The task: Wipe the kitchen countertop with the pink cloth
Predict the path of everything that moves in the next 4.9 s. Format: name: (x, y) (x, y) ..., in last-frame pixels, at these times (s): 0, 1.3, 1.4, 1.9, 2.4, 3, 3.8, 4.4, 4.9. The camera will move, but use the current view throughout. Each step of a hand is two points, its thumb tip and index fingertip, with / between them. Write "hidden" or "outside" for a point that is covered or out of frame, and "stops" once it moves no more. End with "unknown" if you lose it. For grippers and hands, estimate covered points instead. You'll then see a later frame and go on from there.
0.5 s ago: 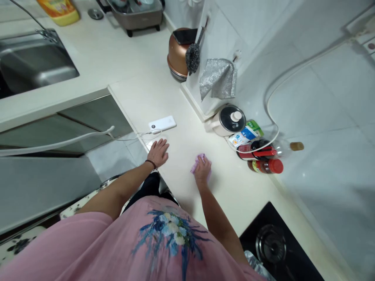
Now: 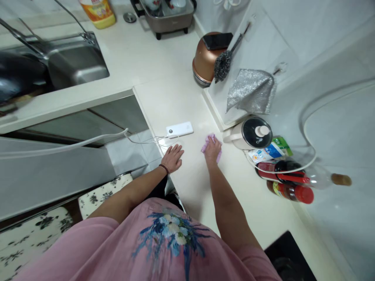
pink cloth: (212, 147) (194, 183) (193, 179) (188, 163) (192, 205) (186, 190) (228, 237) (196, 172) (231, 209)
right hand: (210, 144)/(208, 138) (192, 185)/(187, 180) (190, 179)/(186, 174) (180, 159)/(177, 154) (188, 206)/(183, 200) (180, 190)/(176, 184) (226, 236)/(229, 229) (192, 168)/(191, 162) (228, 209)/(229, 202)

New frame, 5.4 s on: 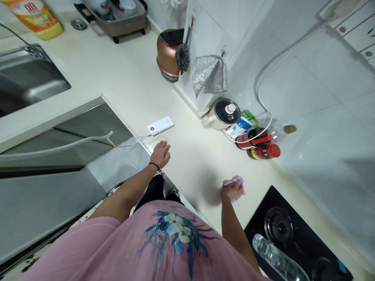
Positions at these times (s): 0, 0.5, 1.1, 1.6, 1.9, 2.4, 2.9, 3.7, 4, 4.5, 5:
pink cloth: (234, 187) (188, 145) (238, 178) (210, 177) (193, 176) (236, 224) (231, 202) (207, 176) (207, 173) (208, 174) (211, 174)
left hand: (168, 154)/(170, 146) (167, 154)/(170, 146) (167, 154)/(170, 146) (167, 154)/(170, 147) (167, 154)/(169, 146) (167, 154)/(169, 146) (167, 154)/(170, 146) (167, 153)/(170, 146) (168, 154)/(171, 146) (166, 144)/(164, 130) (160, 130)/(159, 119)
right hand: (235, 183)/(236, 179) (184, 142)/(182, 137) (236, 176)/(237, 172) unknown

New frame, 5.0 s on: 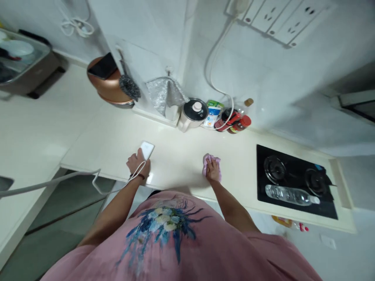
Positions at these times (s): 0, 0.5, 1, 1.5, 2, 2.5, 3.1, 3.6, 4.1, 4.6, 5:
pink cloth: (212, 165) (214, 170) (249, 186) (259, 171) (247, 185) (240, 187) (245, 160) (241, 176) (234, 176) (232, 148) (234, 167)
white power bank: (145, 152) (153, 152) (181, 156) stops
left hand: (147, 160)/(139, 150) (156, 159)/(147, 149) (181, 163)/(178, 151) (193, 181)/(197, 172) (188, 177)/(188, 168) stops
right hand: (208, 167)/(206, 159) (207, 170)/(206, 162) (240, 184)/(240, 176) (247, 167)/(247, 161) (233, 180)/(233, 172) (227, 185)/(226, 177) (234, 161)/(231, 154) (229, 175)/(227, 167) (221, 178)/(218, 170) (221, 148)/(219, 142) (222, 166)/(219, 159)

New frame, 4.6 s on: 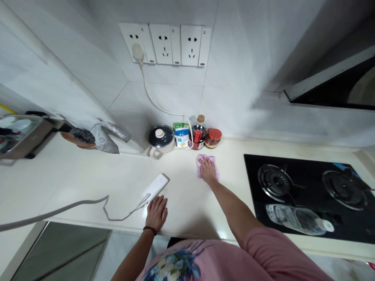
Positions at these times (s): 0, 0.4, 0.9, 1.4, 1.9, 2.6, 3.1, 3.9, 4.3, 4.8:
pink cloth: (207, 167) (212, 189) (241, 209) (237, 209) (237, 209) (237, 209) (237, 209) (197, 206) (239, 182) (185, 167)
clear plastic water bottle: (298, 219) (298, 219) (298, 219) (297, 216) (230, 233) (281, 217) (286, 219) (295, 221) stops
right hand: (202, 167)/(199, 161) (205, 188)/(202, 180) (244, 212)/(248, 207) (286, 210)/(308, 215) (229, 227)/(230, 226) (271, 218)/(284, 209) unknown

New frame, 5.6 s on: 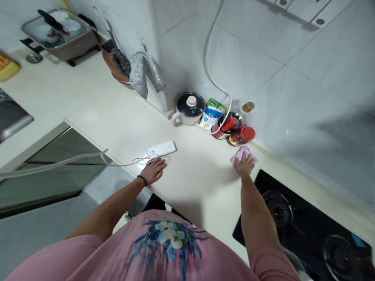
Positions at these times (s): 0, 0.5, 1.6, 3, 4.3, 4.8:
pink cloth: (243, 159) (232, 204) (198, 143) (168, 172) (179, 209) (215, 222)
right hand: (237, 158)/(245, 154) (226, 199)/(235, 194) (197, 146)/(205, 139) (171, 174)/(179, 162) (185, 203)/(191, 193) (220, 212)/(232, 212)

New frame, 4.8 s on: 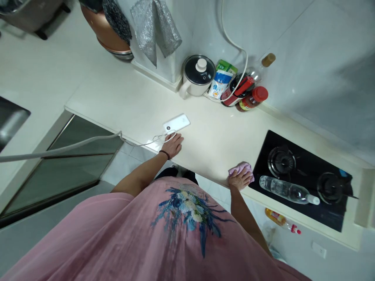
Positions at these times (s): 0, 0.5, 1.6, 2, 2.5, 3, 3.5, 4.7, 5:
pink cloth: (241, 173) (223, 165) (241, 167) (233, 150) (216, 153) (224, 147) (222, 145) (246, 151) (211, 134)
right hand: (236, 171)/(246, 169) (216, 165)/(226, 161) (236, 162)/(248, 162) (227, 149)/(237, 146) (211, 159)/(214, 150) (216, 149)/(224, 143) (216, 150)/(220, 142) (240, 148)/(249, 146) (205, 138)/(210, 131)

